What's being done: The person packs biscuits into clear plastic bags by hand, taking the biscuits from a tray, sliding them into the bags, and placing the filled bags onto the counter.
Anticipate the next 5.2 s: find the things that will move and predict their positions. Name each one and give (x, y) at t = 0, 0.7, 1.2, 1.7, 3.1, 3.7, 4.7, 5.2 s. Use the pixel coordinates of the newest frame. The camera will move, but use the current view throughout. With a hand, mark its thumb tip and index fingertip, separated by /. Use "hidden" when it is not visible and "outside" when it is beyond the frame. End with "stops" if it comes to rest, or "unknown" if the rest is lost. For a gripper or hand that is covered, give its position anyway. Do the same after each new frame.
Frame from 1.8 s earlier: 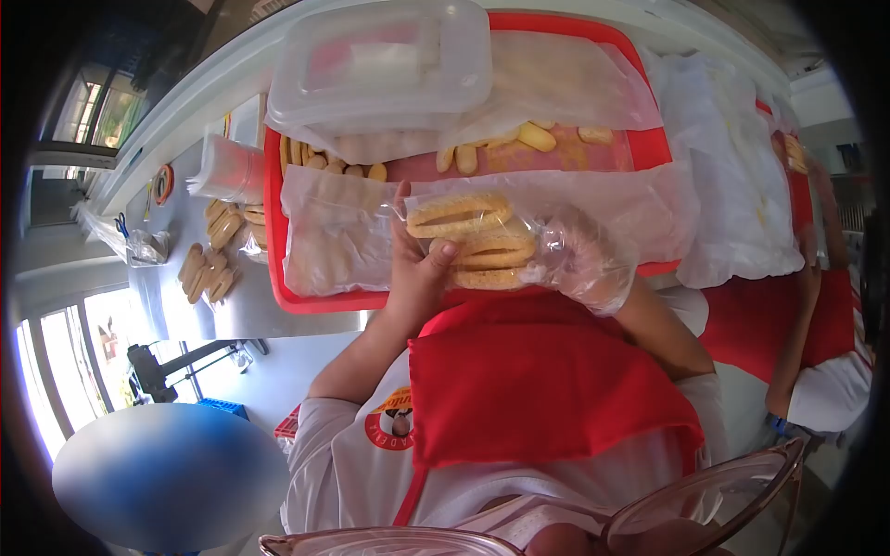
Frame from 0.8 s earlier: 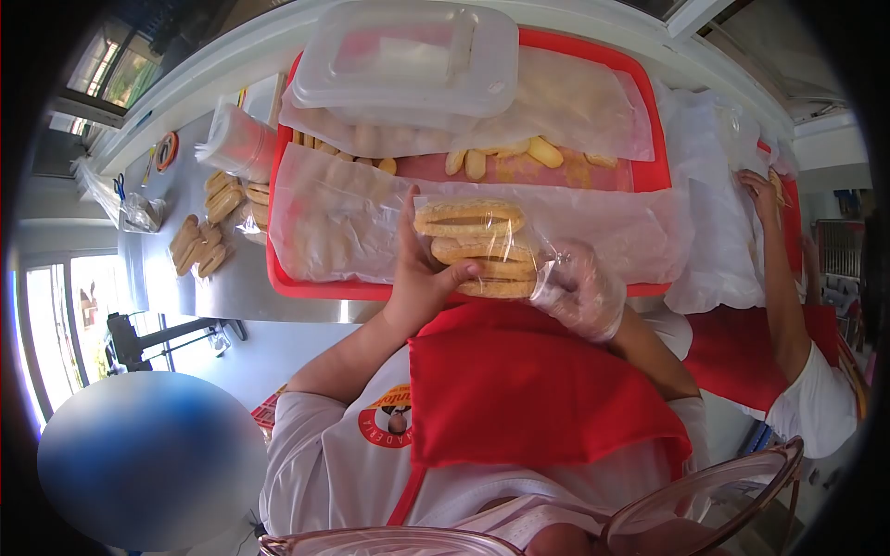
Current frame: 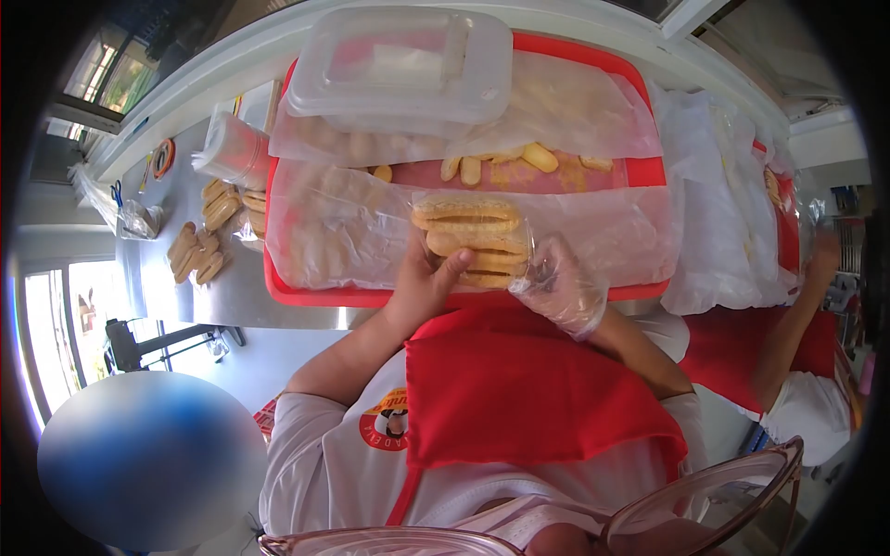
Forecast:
clear bag of biscuits: (473, 242) (481, 248) (480, 238) (461, 209) (480, 199) (479, 202) (494, 180) (487, 173)
left hand: (472, 253)/(446, 204) (471, 258)/(465, 226) (435, 238)/(426, 210) (449, 226)/(430, 192) (439, 209)/(433, 178) (461, 234)/(464, 201) (483, 208)/(482, 169) (493, 211)/(475, 166)
right hand: (511, 285)/(534, 262) (520, 273)/(523, 251) (514, 281)/(516, 240) (492, 249)/(485, 232) (479, 263)/(479, 208) (485, 263)/(481, 236) (487, 262)/(489, 222) (515, 224)/(515, 196)

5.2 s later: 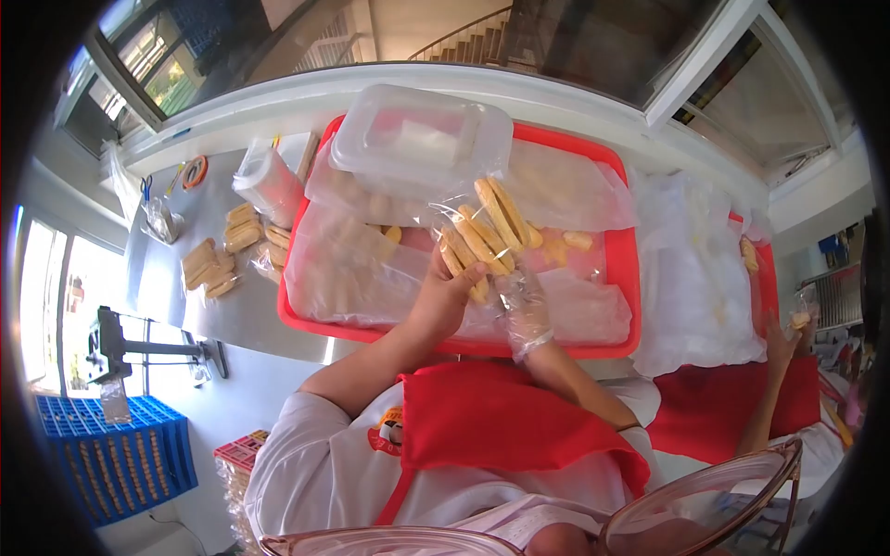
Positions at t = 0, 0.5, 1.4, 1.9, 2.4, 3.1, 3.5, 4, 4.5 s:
clear bag of biscuits: (481, 236) (475, 225) (471, 208) (469, 219) (465, 237) (444, 281) (456, 306) (462, 304) (454, 315)
left hand: (483, 264)/(472, 230) (491, 265)/(483, 236) (484, 255)/(485, 223) (487, 272)/(486, 238) (447, 278)/(479, 234) (435, 290)/(441, 268) (438, 303)/(441, 267) (452, 296)/(444, 261) (442, 291)/(450, 269)
right hand: (499, 278)/(502, 258) (475, 287)/(496, 244) (471, 279)/(487, 234) (493, 291)/(499, 269) (529, 271)/(523, 257) (511, 304)/(500, 276) (520, 319)/(517, 297) (522, 289)/(513, 274) (513, 310)/(503, 298)

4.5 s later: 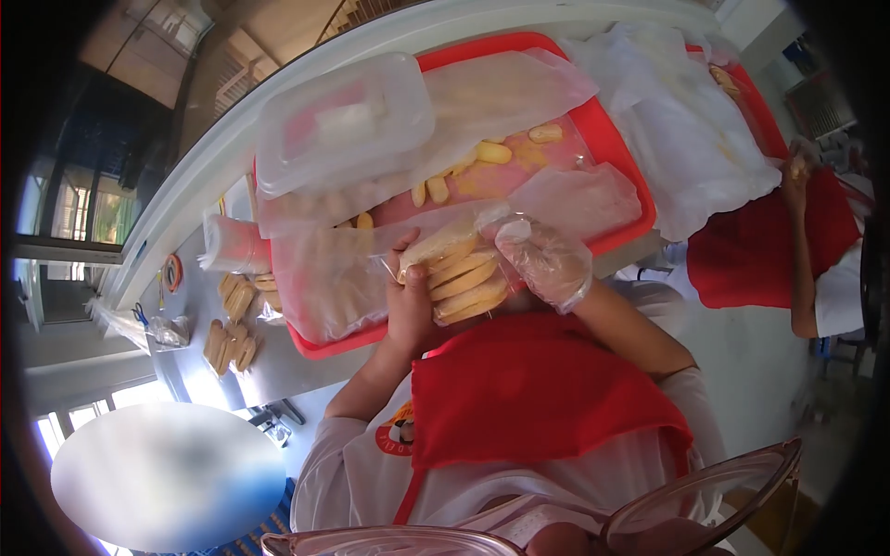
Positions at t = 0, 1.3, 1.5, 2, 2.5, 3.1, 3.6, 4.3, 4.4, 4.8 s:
clear bag of biscuits: (453, 271) (261, 346) (217, 321) (226, 292) stops
translucent plastic cover sheet: (364, 275) (364, 275) (364, 275) (364, 275) (364, 275) (424, 259) (444, 264) (423, 260) (416, 257) (415, 254)
left hand: (415, 264)/(421, 232) (232, 360)/(223, 351) (193, 332)/(188, 333) (213, 281)/(189, 277) (210, 272)/(198, 271) outside (400, 277)/(382, 223) (361, 263)/(350, 227) (354, 259)/(341, 221) (319, 242)/(310, 226)
right hand: (499, 244)/(485, 236) (401, 256)/(393, 223) (450, 235)/(444, 211) (447, 236)/(438, 215) (441, 238)/(430, 221) (441, 234)/(427, 224) (436, 259)/(426, 247) (458, 231)/(465, 219) (439, 216)/(447, 210) (418, 224)/(414, 203)

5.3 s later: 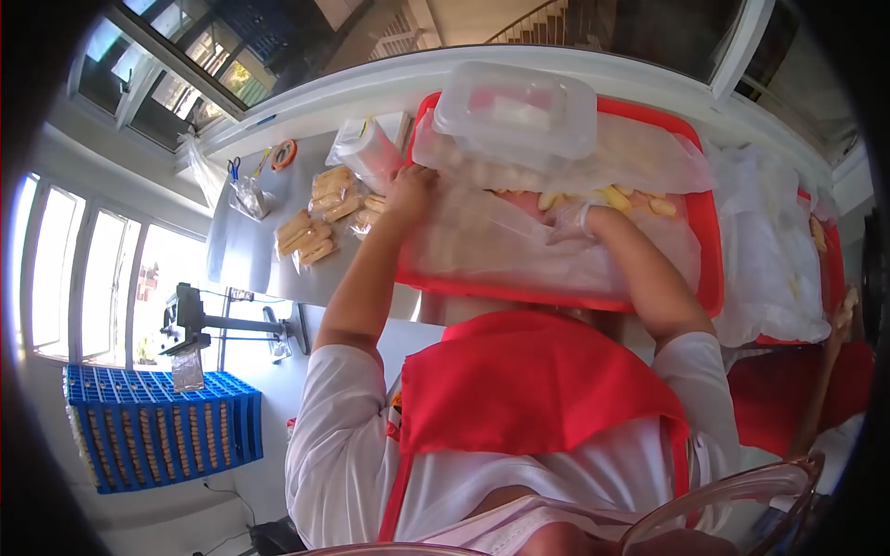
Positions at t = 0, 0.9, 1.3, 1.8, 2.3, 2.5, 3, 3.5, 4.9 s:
translucent plastic cover sheet: (528, 247) (452, 255) (455, 261) (460, 250) (435, 251) (434, 251) (447, 248) stops
left hand: (435, 187)/(433, 178) (390, 309)/(396, 304) (403, 317)/(402, 305) (412, 324)/(406, 307) (413, 318)/(410, 303) (415, 320)/(412, 302) (395, 319)/(401, 301) (357, 162)/(337, 140) (328, 149)/(332, 147)
right hand: (555, 241)/(552, 227) (422, 264)/(399, 257) (467, 265)/(437, 251) (460, 250)/(458, 240) (452, 263)/(439, 243) (456, 262)/(432, 235) (455, 249)/(419, 229) (426, 230)/(424, 217) (444, 200)/(433, 204)

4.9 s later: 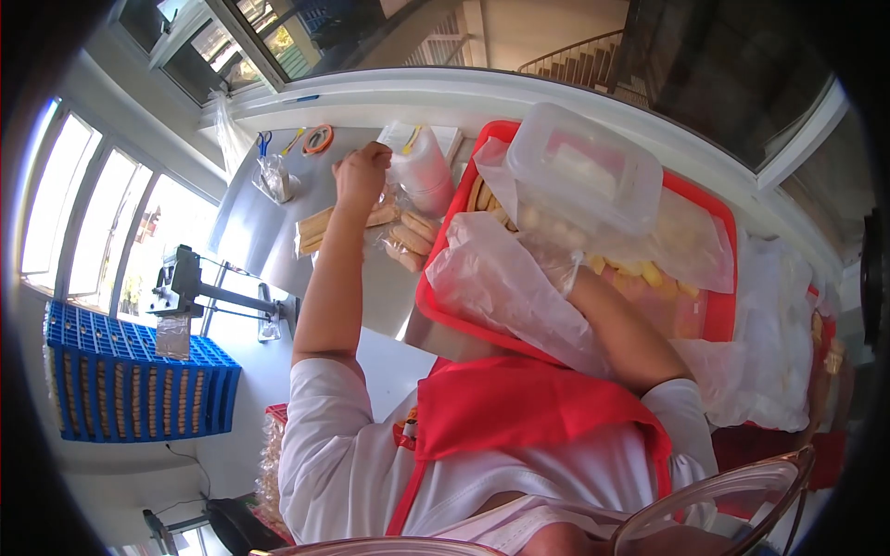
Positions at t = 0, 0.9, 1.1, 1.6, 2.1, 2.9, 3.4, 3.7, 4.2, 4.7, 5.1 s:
clear plastic bag: hidden (496, 237) (497, 239) (499, 232) (492, 225) (481, 244) (459, 248) (461, 248) (453, 255) stops
oblong sandwich biscuit: hidden (510, 261) (518, 264) (523, 264) (507, 261) (484, 257) (460, 255) (462, 254) (455, 269) stops
left hand: (383, 158)/(387, 156) (491, 279)/(492, 272) (496, 279)/(495, 267) (492, 266)/(504, 241) (514, 279)/(530, 249) (433, 250)/(446, 252) (448, 237)/(461, 227) (456, 240)/(470, 233) (433, 254)/(456, 245) (445, 258)/(464, 244) (448, 258)/(459, 239)
right hand: (504, 253)/(488, 250) (518, 279)/(515, 259) (517, 278)/(515, 255) (529, 283)/(517, 264) (522, 292)/(507, 271) (507, 252)/(502, 237) (501, 278)/(498, 264) (498, 280)/(491, 265) (485, 294)/(475, 264) (481, 303)/(464, 279) (482, 296)/(468, 272)

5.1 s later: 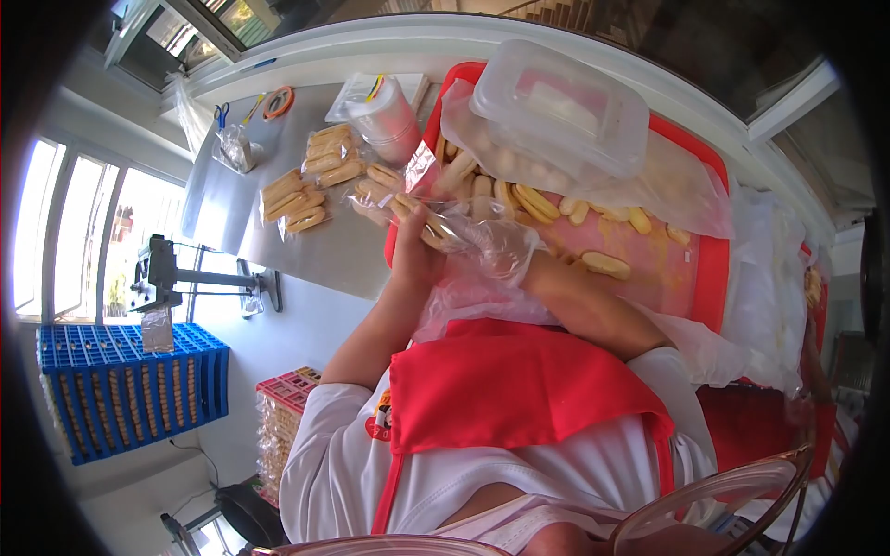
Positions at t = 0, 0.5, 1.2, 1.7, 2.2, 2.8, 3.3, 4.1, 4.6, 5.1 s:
clear plastic bag: (424, 208) (405, 223) (407, 220) (408, 217) (406, 216) (362, 170) (393, 176) (401, 177) (425, 180) (435, 181)
oblong sandwich biscuit: (427, 225) (402, 229) (401, 227) (401, 223) (403, 225) (359, 199) (398, 204) (402, 207) (420, 205) (439, 202)
oblong sandwich biscuit: hidden (483, 200) (490, 189) (505, 178) (486, 201) (473, 199) (460, 184) (460, 183) (449, 168) (441, 165)
left hand: (414, 208)/(426, 187) (375, 216)/(404, 191) (377, 224)/(400, 198) (373, 218)/(405, 194) (375, 219)/(406, 193) (326, 192)/(339, 155) (381, 193)/(387, 160) (397, 203)/(385, 159) (426, 198)/(404, 155) (441, 197)/(440, 153)
right hand: (455, 247)/(437, 221) (484, 245)/(476, 237) (490, 199)/(490, 169) (507, 193)/(513, 168) (498, 217)/(486, 185) (504, 219)/(494, 189) (498, 205)/(499, 170) (501, 182)/(507, 176) (497, 177)/(488, 163) (483, 189)/(468, 159)

